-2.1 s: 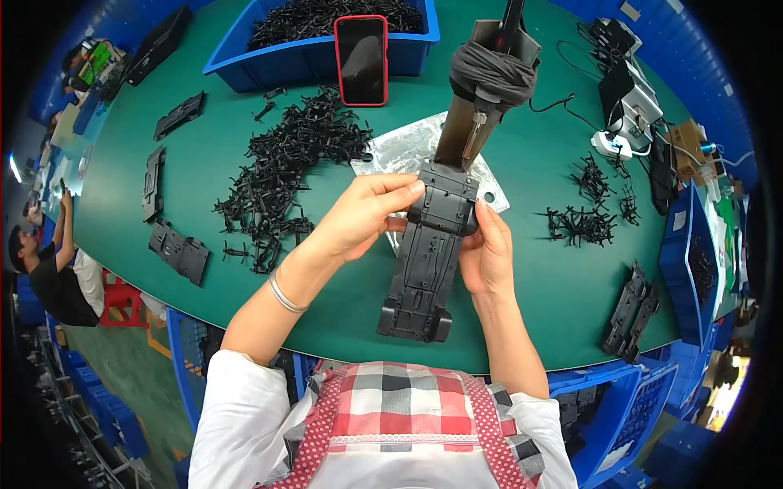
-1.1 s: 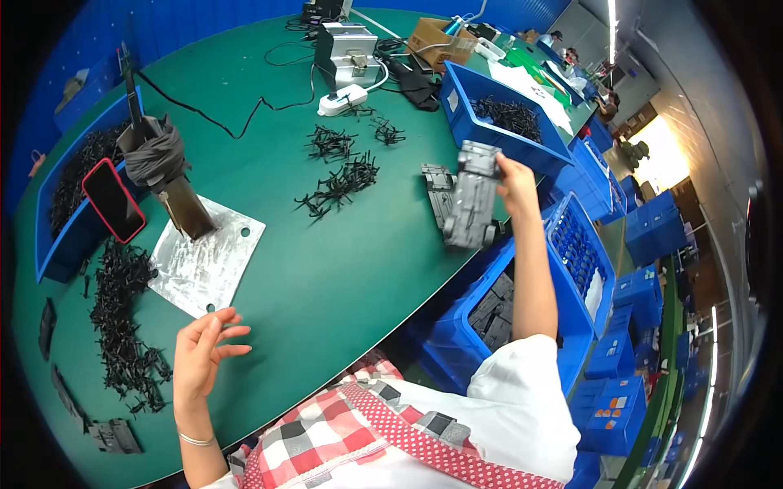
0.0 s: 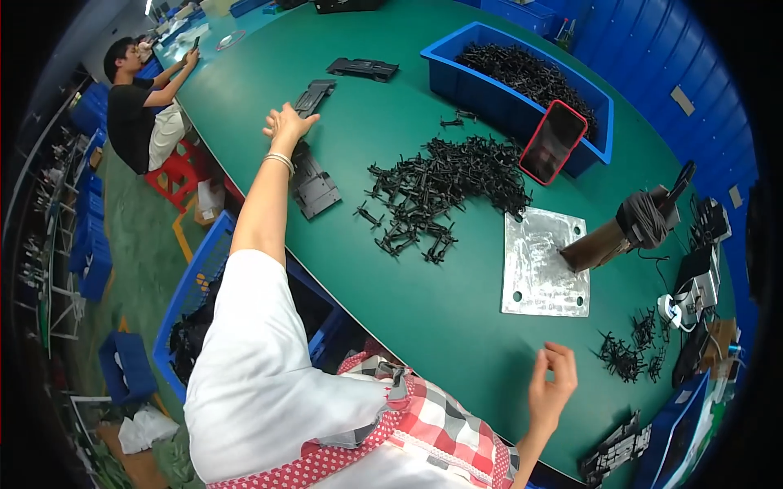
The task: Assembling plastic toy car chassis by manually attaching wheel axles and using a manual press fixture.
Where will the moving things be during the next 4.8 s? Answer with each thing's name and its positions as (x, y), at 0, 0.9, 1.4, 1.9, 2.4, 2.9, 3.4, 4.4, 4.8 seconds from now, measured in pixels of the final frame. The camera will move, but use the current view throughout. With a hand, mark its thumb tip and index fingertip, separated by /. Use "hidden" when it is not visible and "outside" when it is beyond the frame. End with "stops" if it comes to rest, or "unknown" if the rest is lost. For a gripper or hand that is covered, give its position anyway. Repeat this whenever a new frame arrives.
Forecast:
black toy car chassis: (307, 104) (532, 375) (556, 420) (548, 428) (545, 401) (525, 383) (516, 366) stops
small black plastic axle piece: (466, 115) (466, 115) (466, 115) (466, 115) (466, 115) (462, 113) (504, 254) (536, 337) (539, 341)
left hand: (316, 119)/(287, 106) (493, 359)/(568, 346) (587, 361)/(611, 346) (577, 346)/(587, 343) (448, 101)/(453, 92) (456, 112)/(459, 108) (492, 248)/(492, 239) (507, 337)/(527, 338) (523, 335)/(538, 331)
right hand: (545, 354)/(547, 353) (515, 393)/(529, 370) (542, 420)/(544, 423) (552, 426)/(551, 422) (545, 404)/(556, 387) (534, 380)/(542, 365) (525, 360)/(545, 342) (508, 363)/(532, 342) (506, 361)/(529, 340)

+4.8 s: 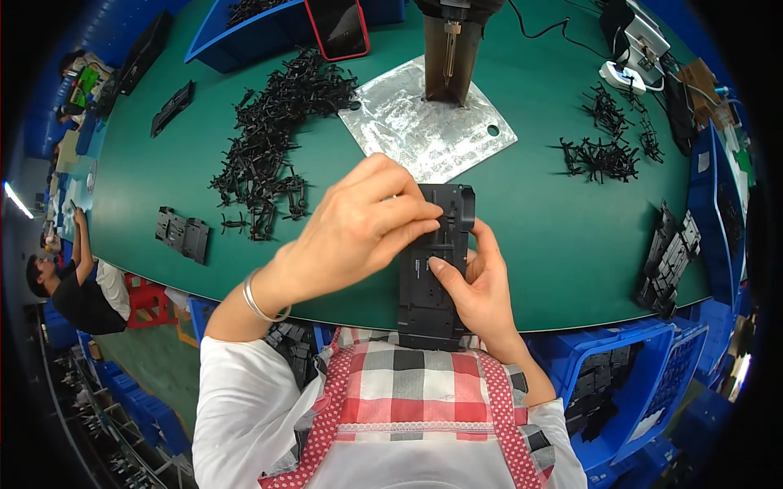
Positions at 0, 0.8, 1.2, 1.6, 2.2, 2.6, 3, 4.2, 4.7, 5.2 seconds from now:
black toy car chassis: (434, 267) (434, 279) (436, 283) (432, 285) (430, 284) (428, 284) (427, 284) (426, 283) (428, 281) (439, 262)
small black plastic axle piece: (442, 220) (442, 232) (444, 236) hidden hidden hidden hidden (420, 244) (424, 242) (437, 215)
left hand: (420, 225)/(429, 210) (423, 240)/(432, 227) (418, 249)/(434, 234) (425, 252)/(432, 238) (424, 251)/(427, 240) (418, 249)/(418, 241) (417, 249)/(416, 241) (395, 255)/(397, 231) (399, 254)/(400, 226) (415, 231)/(419, 204)
right hand: (435, 261)/(453, 217) (432, 270)/(454, 222) (438, 262)/(454, 223) (439, 266)/(452, 229) (439, 267)/(451, 230) (436, 266)/(448, 230) (434, 266)/(446, 230) (433, 261)/(449, 230) (434, 260)/(453, 227) (449, 237)/(468, 202)

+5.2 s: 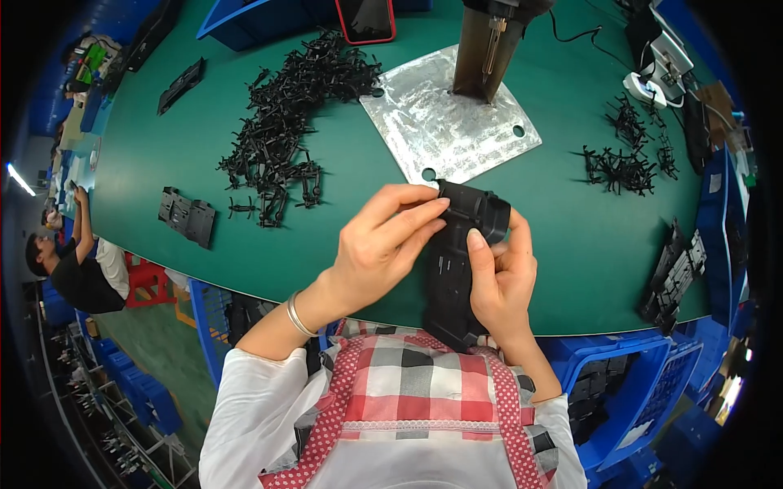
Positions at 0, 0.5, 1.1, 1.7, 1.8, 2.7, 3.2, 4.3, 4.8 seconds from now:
black toy car chassis: (460, 263) (438, 242) (467, 208) (489, 193) (487, 193) (492, 191) (497, 195) (473, 198) (462, 191)
left hand: (438, 230)/(446, 203) (432, 160)/(456, 154) (448, 121)/(468, 133) (469, 98)/(488, 114) (468, 98)/(488, 114) (462, 89)/(489, 106) (475, 90)/(489, 111) (450, 93)/(468, 115) (420, 87)/(445, 103)
right hand: (472, 238)/(493, 204) (497, 206)/(515, 174) (531, 136)/(504, 131) (553, 118)/(524, 119) (552, 120)/(524, 121) (553, 107)/(524, 111) (555, 110)/(521, 110) (538, 117)/(506, 123) (517, 94)/(489, 101)

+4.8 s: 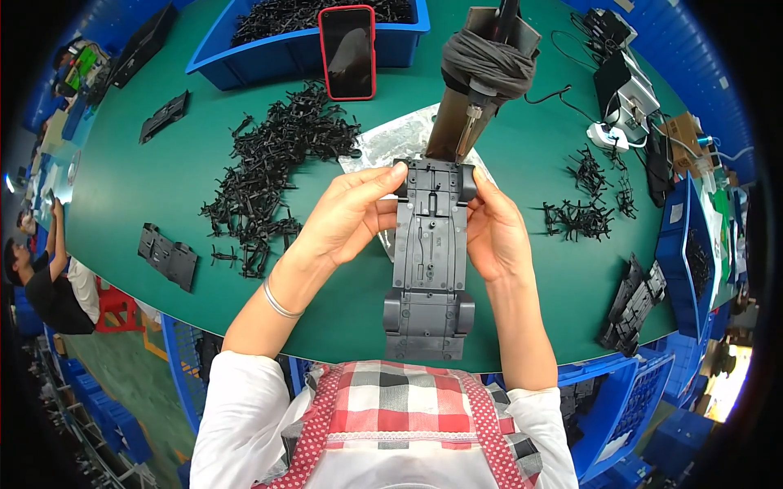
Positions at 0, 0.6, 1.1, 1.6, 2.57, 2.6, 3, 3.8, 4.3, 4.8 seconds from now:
black toy car chassis: (431, 256) (433, 253) (434, 252) (443, 252) (430, 232) (429, 232) (421, 225) (429, 222) (433, 223) (440, 223)
left hand: (398, 163)/(419, 174) (399, 159)/(422, 168) (404, 154)/(424, 167) (448, 154)/(439, 159) (412, 147)/(423, 162) (411, 146)/(422, 160) (408, 131)/(417, 148) (412, 120)/(406, 146) (421, 119)/(426, 141) (434, 116)/(434, 133)
right hand: (484, 167)/(458, 171) (487, 164)/(460, 165) (487, 167)/(459, 165) (489, 174)/(461, 166) (483, 154)/(461, 160) (483, 153)/(460, 159) (481, 147)/(462, 152) (483, 141)/(469, 143) (481, 144)/(467, 141) (477, 146)/(462, 138)

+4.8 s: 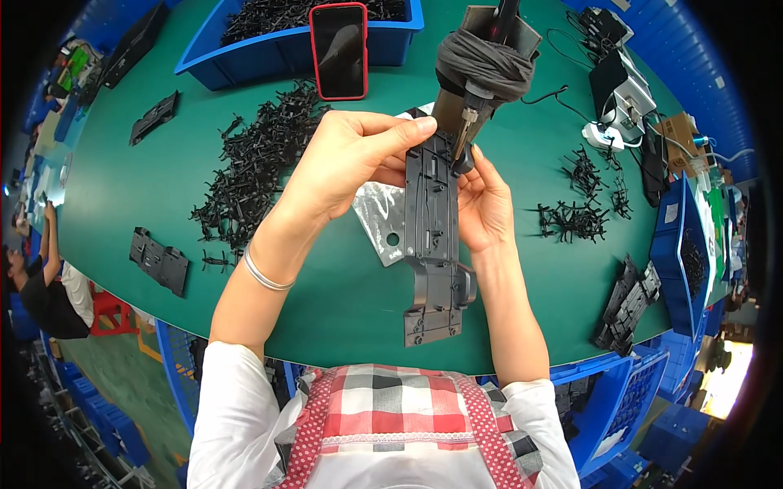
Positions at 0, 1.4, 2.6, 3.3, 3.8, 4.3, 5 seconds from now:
black toy car chassis: (434, 227) (446, 232) (462, 230) stops
left hand: (430, 120)/(429, 137) (423, 155)/(421, 152) (440, 148)/(422, 152) (436, 148)/(424, 153) unknown
right hand: (473, 149)/(457, 140) (503, 159)/(477, 164) (512, 151)/(487, 154) (512, 144)/(493, 152) (515, 143)/(494, 150) (518, 140)/(505, 155) (515, 137)/(499, 151)

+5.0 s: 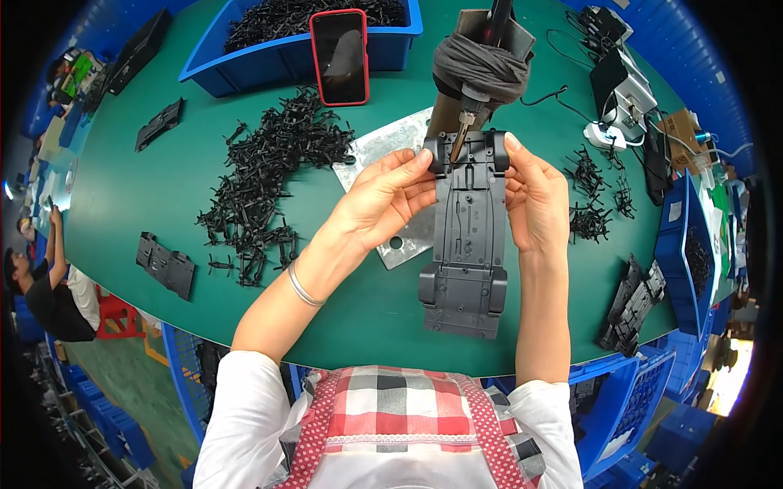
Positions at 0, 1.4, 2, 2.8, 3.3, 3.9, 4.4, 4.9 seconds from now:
black toy car chassis: (469, 232) (439, 297) (437, 270) (425, 231) stops
left hand: (421, 151)/(435, 155) (393, 243)/(386, 223) (396, 204)/(387, 193) (398, 150)/(387, 147) (395, 142)/(386, 141) stops
right hand: (513, 138)/(498, 153) (475, 213)/(458, 220) (481, 193)/(458, 196) (479, 161)/(457, 163) stops

